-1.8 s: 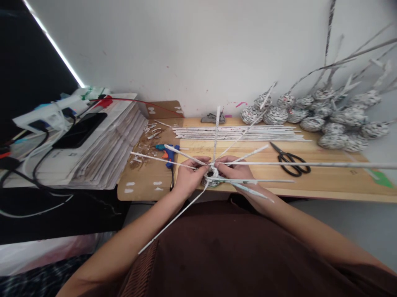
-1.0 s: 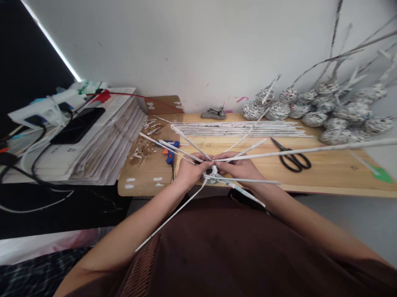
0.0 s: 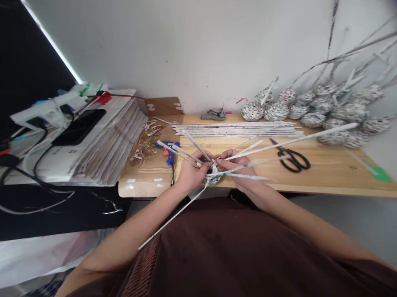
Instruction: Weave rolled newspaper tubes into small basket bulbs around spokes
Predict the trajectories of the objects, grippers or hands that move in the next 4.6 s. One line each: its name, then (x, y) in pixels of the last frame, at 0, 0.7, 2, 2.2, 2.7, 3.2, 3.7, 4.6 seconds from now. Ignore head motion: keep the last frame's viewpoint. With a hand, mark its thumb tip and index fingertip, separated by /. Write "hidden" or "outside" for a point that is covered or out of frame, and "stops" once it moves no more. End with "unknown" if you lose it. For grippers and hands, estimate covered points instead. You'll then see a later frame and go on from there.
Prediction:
woven newspaper basket bulb with spokes: (213, 174) (215, 164) (213, 167) (215, 165) (215, 168) (215, 168) (214, 169) (210, 173)
left hand: (211, 162)/(213, 159) (213, 151)/(213, 151) (212, 157)/(211, 156) (213, 155)/(210, 157) (215, 157)/(212, 156) (214, 159)/(213, 159) (213, 160)/(214, 160) (213, 164)/(208, 161)
right hand: (216, 160)/(223, 159) (224, 150)/(226, 145) (210, 158)/(212, 153) (204, 176)/(209, 153) (216, 154)/(217, 156) (216, 155)/(213, 154) (216, 157)/(217, 158) unknown

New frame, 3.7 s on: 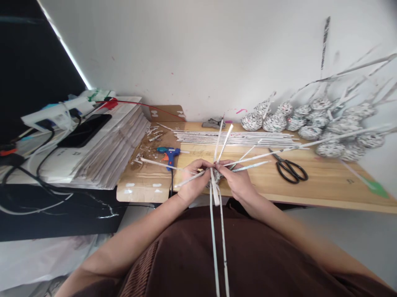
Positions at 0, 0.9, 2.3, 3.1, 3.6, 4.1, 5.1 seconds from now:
woven newspaper basket bulb with spokes: (213, 177) (208, 180) (209, 184) (207, 188) stops
left hand: (213, 168)/(213, 168) (212, 172)/(207, 168) (211, 176)/(207, 174) (208, 177)/(200, 179) (206, 176)/(201, 175) (205, 173)/(204, 173) (205, 176)/(204, 176)

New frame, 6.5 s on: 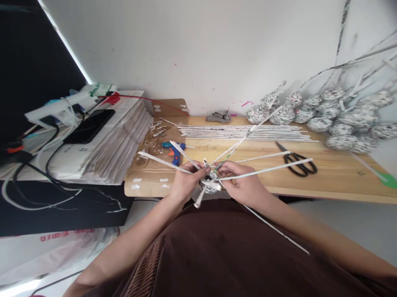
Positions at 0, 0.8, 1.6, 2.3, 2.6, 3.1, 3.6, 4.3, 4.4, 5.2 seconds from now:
right hand: (220, 177)/(214, 171) (217, 172)/(216, 171) (215, 168)/(216, 170) (215, 171)/(214, 170) (216, 172)/(215, 171) (214, 171)/(215, 170) (215, 171)/(215, 171) (220, 167)/(218, 161) (224, 164)/(221, 156) (213, 171)/(214, 167)

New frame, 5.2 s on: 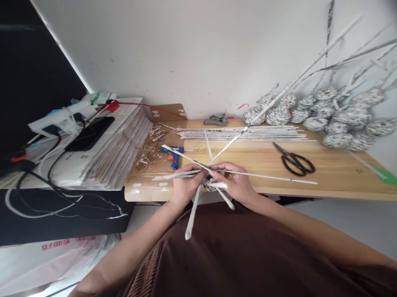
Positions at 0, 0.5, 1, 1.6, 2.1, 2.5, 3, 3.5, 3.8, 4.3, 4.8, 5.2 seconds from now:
woven newspaper basket bulb with spokes: (212, 181) (213, 180) (213, 181) (204, 180) (203, 182) (203, 183) stops
left hand: (208, 171)/(206, 171) (208, 170)/(206, 171) (209, 169)/(207, 170) (198, 171)/(198, 170) (198, 169)/(199, 173) (194, 181)/(193, 172) (200, 175)/(195, 170) (198, 174)/(195, 171) (198, 178)/(198, 175) (199, 178)/(197, 175) (198, 175)/(195, 176) (199, 171)/(195, 173)
right hand: (211, 173)/(211, 170) (217, 164)/(213, 169) (213, 169)/(212, 169) (202, 168)/(203, 170) (204, 169)/(202, 168) (204, 169)/(203, 169) (202, 172)/(201, 172) (199, 177)/(198, 174) (203, 177)/(201, 169) (202, 179)/(199, 172) (202, 178)/(199, 167) (206, 173)/(207, 172)

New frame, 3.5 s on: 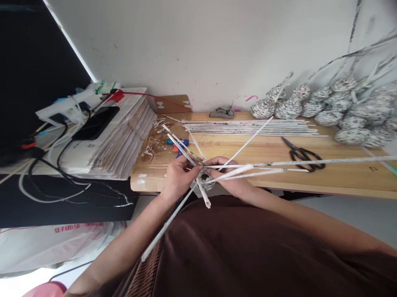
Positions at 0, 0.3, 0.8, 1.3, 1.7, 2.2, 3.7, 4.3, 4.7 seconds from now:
woven newspaper basket bulb with spokes: (207, 178) (208, 177) (206, 181) (207, 179) (207, 179) (209, 173) (215, 172) stops
left hand: (204, 167)/(201, 163) (204, 170)/(204, 167) (205, 171)/(203, 168) (204, 167)/(201, 168) (205, 164)/(201, 165) (204, 159)/(199, 161) (210, 160)/(206, 156) (213, 161)/(212, 158) (210, 161)/(211, 160)
right hand: (205, 170)/(204, 167) (209, 170)/(208, 162) (208, 172)/(205, 164) (208, 171)/(205, 159) (212, 165)/(213, 164) (216, 164)/(215, 163) (219, 160)/(219, 159) (217, 158)/(217, 161) (217, 156)/(217, 159)

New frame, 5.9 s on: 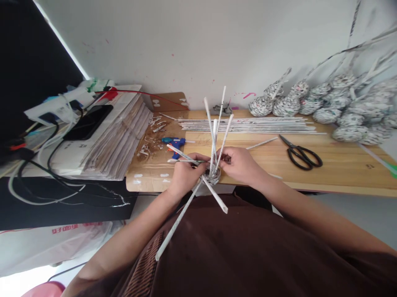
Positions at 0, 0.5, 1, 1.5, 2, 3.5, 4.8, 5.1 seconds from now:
right hand: (219, 162)/(212, 161) (221, 163)/(213, 163) (219, 164)/(214, 163) (211, 159)/(209, 163) (219, 166)/(213, 164) (212, 165)/(214, 163) (214, 159)/(210, 157) (214, 161)/(210, 159)

